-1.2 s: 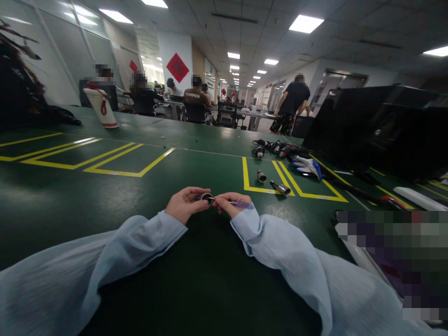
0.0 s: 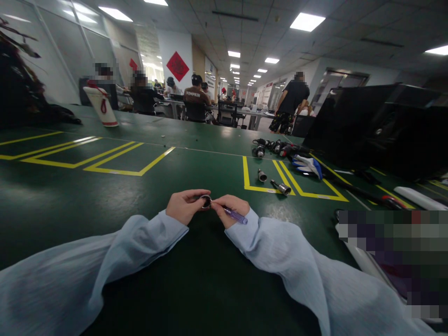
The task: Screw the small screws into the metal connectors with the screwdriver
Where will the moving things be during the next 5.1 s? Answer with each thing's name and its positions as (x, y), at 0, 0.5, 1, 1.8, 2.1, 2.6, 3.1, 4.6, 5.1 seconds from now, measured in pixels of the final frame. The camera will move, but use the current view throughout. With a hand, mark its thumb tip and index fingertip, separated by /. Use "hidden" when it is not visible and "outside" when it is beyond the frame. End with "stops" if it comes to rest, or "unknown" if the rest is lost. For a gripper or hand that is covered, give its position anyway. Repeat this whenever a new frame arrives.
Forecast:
purple-handled screwdriver: (233, 214) (233, 207) (223, 206) (230, 206) (228, 211) (226, 215) (215, 240) (219, 226) (218, 224)
cylindrical metal connector: (205, 201) (197, 194) (190, 201) (194, 200) (197, 201) (200, 204) stops
left hand: (211, 200)/(211, 192) (203, 193)/(202, 187) (196, 201)/(194, 194) (196, 203)/(196, 191) (202, 207)/(201, 193) (205, 206)/(200, 199) (202, 207)/(201, 203) (201, 203)/(198, 201) (202, 204)/(197, 201)
right hand: (213, 206)/(207, 207) (212, 202)/(209, 207) (204, 205)/(203, 209) (210, 202)/(208, 207) (208, 205)/(205, 208) (206, 207)/(202, 209) (201, 216)/(200, 220) (207, 216)/(206, 220) (205, 215)/(205, 220)

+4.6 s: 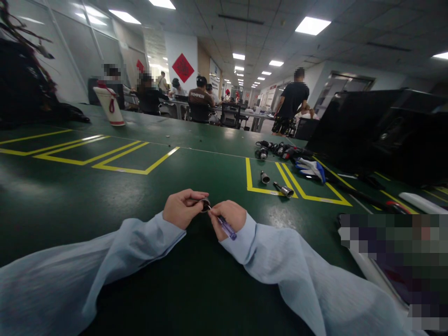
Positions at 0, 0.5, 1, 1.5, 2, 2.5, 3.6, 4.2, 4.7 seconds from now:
purple-handled screwdriver: (225, 225) (223, 224) (233, 208) (257, 182) (257, 182) (250, 183) (234, 198) (249, 188) (260, 193)
cylindrical metal connector: (204, 205) (204, 205) (206, 181) (172, 163) (173, 163) stops
cylindrical metal connector: (265, 177) (265, 177) (265, 177) (257, 181) (251, 184) (246, 187) (230, 192) (223, 198) (219, 196)
left hand: (207, 203)/(204, 201) (208, 203)/(202, 201) (210, 181)/(207, 173) (180, 166)/(176, 160) (182, 160)/(173, 150) (230, 211)/(232, 195) (226, 208)/(233, 185) (225, 208)/(227, 197) (224, 206)/(226, 195)
right hand: (213, 215)/(211, 219) (211, 214)/(211, 219) (222, 196)/(216, 194) (255, 174)/(253, 169) (261, 180)/(259, 174) (246, 186)/(247, 178) (219, 200)/(227, 187) (239, 177)/(233, 183) (244, 179)/(237, 194)

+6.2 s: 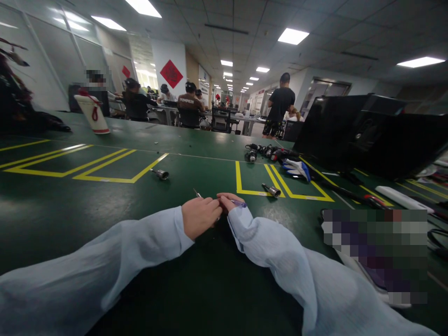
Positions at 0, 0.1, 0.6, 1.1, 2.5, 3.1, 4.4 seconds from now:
purple-handled screwdriver: (235, 203) (243, 202) (241, 207) (239, 211) (228, 227) (227, 228) (233, 220)
cylindrical metal connector: (207, 204) (213, 214) (201, 204) (203, 208) stops
left hand: (215, 219)/(220, 211) (213, 223)/(218, 210) (205, 211)/(207, 198) (210, 217)/(210, 201) (207, 213)/(210, 204) (207, 214)/(209, 206) (207, 212)/(205, 203)
right hand: (221, 196)/(217, 196) (226, 193)/(220, 200) (221, 199)/(221, 220) (218, 201)/(218, 221) (210, 220)/(206, 220) (211, 219)/(206, 221) (214, 215)/(212, 215)

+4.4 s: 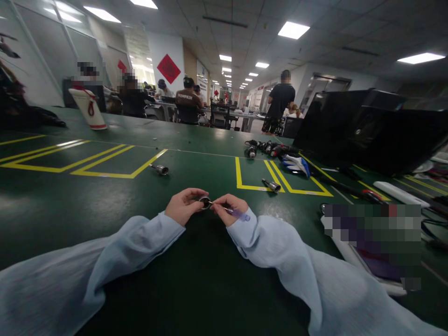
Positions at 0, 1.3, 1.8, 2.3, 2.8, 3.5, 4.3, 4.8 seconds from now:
purple-handled screwdriver: (234, 212) (238, 202) (237, 201) (234, 210) (229, 218) (229, 220) (228, 211) (227, 213)
cylindrical metal connector: (204, 202) (205, 205) (205, 202) (207, 201) (205, 204) (175, 178) (146, 176) (148, 176)
left hand: (207, 204)/(205, 195) (209, 206)/(209, 198) (207, 209)/(208, 194) (211, 206)/(207, 194) (207, 205)/(208, 197) (177, 181)/(178, 171) (198, 211)/(200, 194) (162, 174)/(158, 166)
right hand: (214, 207)/(212, 207) (230, 209)/(230, 211) (227, 210)/(226, 213) (214, 205)/(214, 207) (212, 210)/(208, 212) (213, 214)/(210, 214) (215, 205)/(212, 204) (215, 210)/(211, 208)

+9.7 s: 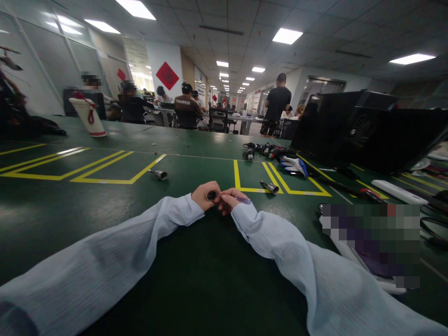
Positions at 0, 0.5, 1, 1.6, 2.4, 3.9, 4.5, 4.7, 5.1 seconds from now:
purple-handled screwdriver: (237, 198) (237, 198) (237, 198) (236, 200) (232, 206) (236, 201) stops

